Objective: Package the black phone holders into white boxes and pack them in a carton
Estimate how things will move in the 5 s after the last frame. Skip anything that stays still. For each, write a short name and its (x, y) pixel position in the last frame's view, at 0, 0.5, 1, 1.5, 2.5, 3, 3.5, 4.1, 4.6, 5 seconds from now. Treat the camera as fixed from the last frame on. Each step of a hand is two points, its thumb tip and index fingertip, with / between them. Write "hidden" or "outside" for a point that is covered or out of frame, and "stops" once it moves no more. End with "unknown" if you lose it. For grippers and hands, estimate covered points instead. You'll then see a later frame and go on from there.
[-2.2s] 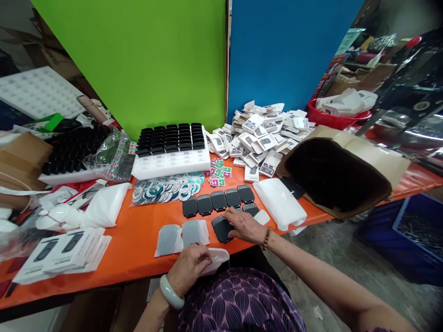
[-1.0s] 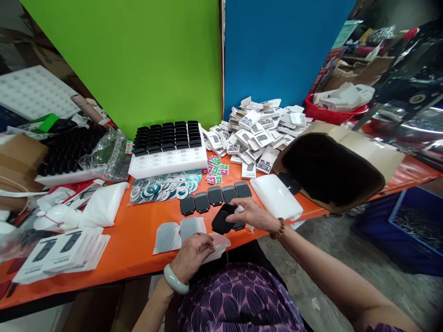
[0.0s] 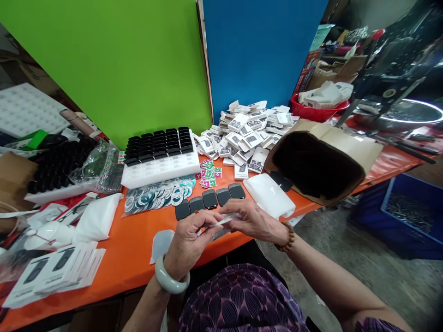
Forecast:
black phone holder: (221, 224) (216, 235) (210, 237) (209, 231) (206, 223) stops
translucent white sleeve: (219, 227) (216, 229) (210, 238) (209, 231) (206, 223) stops
translucent white sleeve: (220, 244) (220, 244) (220, 244) (220, 244) (229, 238) (225, 241) (224, 231) (228, 224) (228, 230) (227, 251)
left hand: (219, 224)/(218, 230) (219, 240)/(216, 235) (211, 235)/(210, 230) (208, 249)/(199, 242) (223, 221)/(222, 219) (223, 222)/(222, 226) (220, 223)/(215, 230) (222, 226)/(222, 227) (217, 225)/(217, 227) (224, 235)/(220, 244)
right hand: (221, 226)/(218, 218) (212, 214)/(219, 224) (210, 236)/(211, 235) (210, 223)/(209, 217) (223, 207)/(217, 204) (229, 224)/(230, 220) (231, 224)/(239, 222) (238, 217)/(229, 201) (227, 226)/(234, 235) (236, 233)/(244, 251)

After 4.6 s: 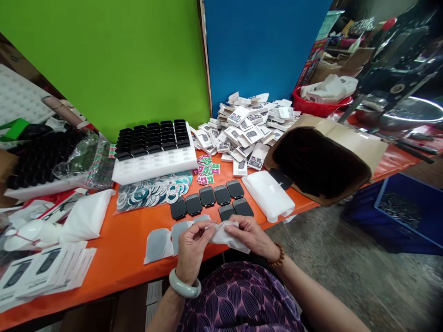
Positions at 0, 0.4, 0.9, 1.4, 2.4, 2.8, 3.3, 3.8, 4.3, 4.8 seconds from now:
black phone holder: (227, 213) (227, 213) (228, 218) (226, 219) (235, 238) (229, 239) (221, 237) (219, 224) (230, 215) (230, 215)
translucent white sleeve: (228, 236) (225, 256) (220, 253) (225, 250) (237, 235) (231, 237) (221, 239) (218, 224) (230, 215) (230, 215)
left hand: (214, 227)/(215, 229) (222, 237)/(218, 246) (217, 253)/(220, 256) (223, 247)/(225, 251) (204, 222)/(196, 215) (224, 238)/(222, 231) (221, 232)/(218, 230) (220, 244)/(213, 235) (233, 241)/(229, 236) (247, 237)/(241, 233)
right hand: (226, 228)/(232, 237) (234, 235)/(242, 253) (231, 228)/(227, 212) (230, 215)/(230, 204) (232, 210)/(230, 220) (228, 205)/(226, 220) (224, 235)/(218, 220) (222, 217)/(218, 210) (250, 193)/(247, 193) (275, 186)/(272, 188)

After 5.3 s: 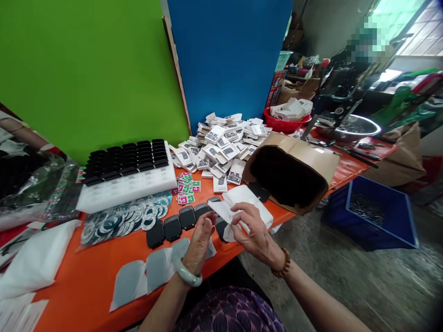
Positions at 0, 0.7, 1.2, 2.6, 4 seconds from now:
black phone holder: (222, 229) (222, 229) (222, 229) (225, 229) (223, 248)
translucent white sleeve: (224, 214) (216, 247) (219, 246) (219, 277) (220, 239)
left hand: (207, 217)/(216, 214) (202, 234)/(208, 239) (211, 250)/(200, 261) (216, 266)/(219, 271) (201, 242)/(196, 234)
right hand: (236, 225)/(233, 227) (208, 230)/(214, 234) (219, 233)/(222, 241) (229, 236)/(227, 224) (226, 222)/(222, 230)

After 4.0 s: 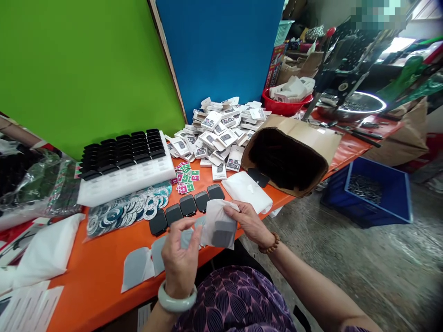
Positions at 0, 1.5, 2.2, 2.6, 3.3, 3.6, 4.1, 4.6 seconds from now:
translucent white sleeve: hidden hidden (244, 193) (200, 194) (168, 219) (170, 215) (174, 216) (168, 229)
left hand: (201, 228)/(195, 220) (212, 230)/(209, 227) (219, 223)/(217, 221) (197, 201)/(202, 202) (164, 221)/(164, 212) (161, 217)/(166, 213) (162, 205)/(163, 204) (157, 213)/(156, 219)
right hand: (224, 207)/(222, 216) (234, 199)/(232, 196) (252, 184)/(250, 185) (213, 209)/(211, 210) (175, 212)/(174, 195) (168, 206)/(174, 207) (169, 198)/(172, 196) (187, 184)/(190, 188)

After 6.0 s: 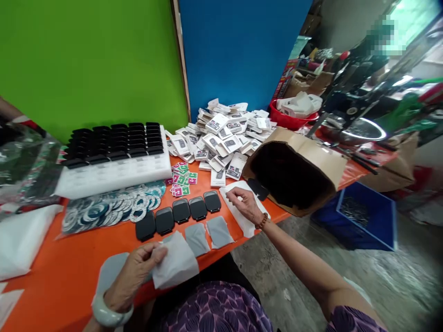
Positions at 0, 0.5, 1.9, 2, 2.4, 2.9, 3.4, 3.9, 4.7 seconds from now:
black phone holder: (145, 226) (144, 229) (148, 231) (148, 230) (146, 230) (131, 243) (145, 248) (152, 250) (138, 264)
translucent white sleeve: (174, 261) (153, 275) (134, 284) (133, 284) (134, 282) (136, 283) (132, 274) (142, 252) (136, 266)
left hand: (168, 247)/(164, 257) (145, 275)/(141, 283) (124, 284)/(124, 291) (122, 284)/(122, 291) (122, 283)/(122, 290) (129, 275)/(131, 278) (132, 264)/(133, 271) (115, 254)/(104, 248) (135, 260)/(130, 257)
right hand: (227, 192)/(227, 200) (144, 231)/(149, 220) (143, 239)/(141, 219) (143, 236)/(141, 219) (140, 232)/(137, 221) (120, 246)/(127, 234) (135, 261)/(137, 239) (137, 237)/(147, 244) (133, 271)/(127, 254)

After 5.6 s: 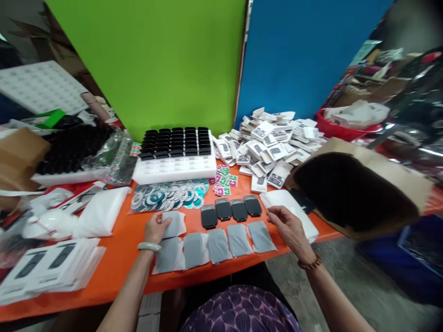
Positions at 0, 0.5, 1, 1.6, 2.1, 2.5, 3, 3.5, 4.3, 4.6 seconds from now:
black phone holder: (208, 216) (208, 216) (208, 216) (208, 216) (208, 216) (208, 216) (208, 216) (208, 218) (212, 221) (223, 221)
translucent white sleeve: hidden hidden (285, 211) (247, 227) (239, 246) (231, 249) (224, 266) (213, 258) (212, 252) (220, 257)
left hand: (171, 217)/(166, 215) (174, 213)/(168, 212) (192, 210)/(182, 202) (239, 215)/(244, 213) (237, 239)/(230, 241) (230, 239)/(225, 238) (212, 235)/(210, 244) (206, 252)/(204, 258) (208, 242)/(209, 246) (218, 246)/(218, 254)
right hand: (268, 213)/(267, 212) (302, 213)/(296, 213) (298, 208)/(295, 209) (254, 242)/(253, 244) (246, 232)/(241, 226) (231, 232)/(234, 235) (220, 234)/(231, 242) (210, 224)/(208, 210) (213, 218)/(220, 210) (223, 220)/(231, 215)

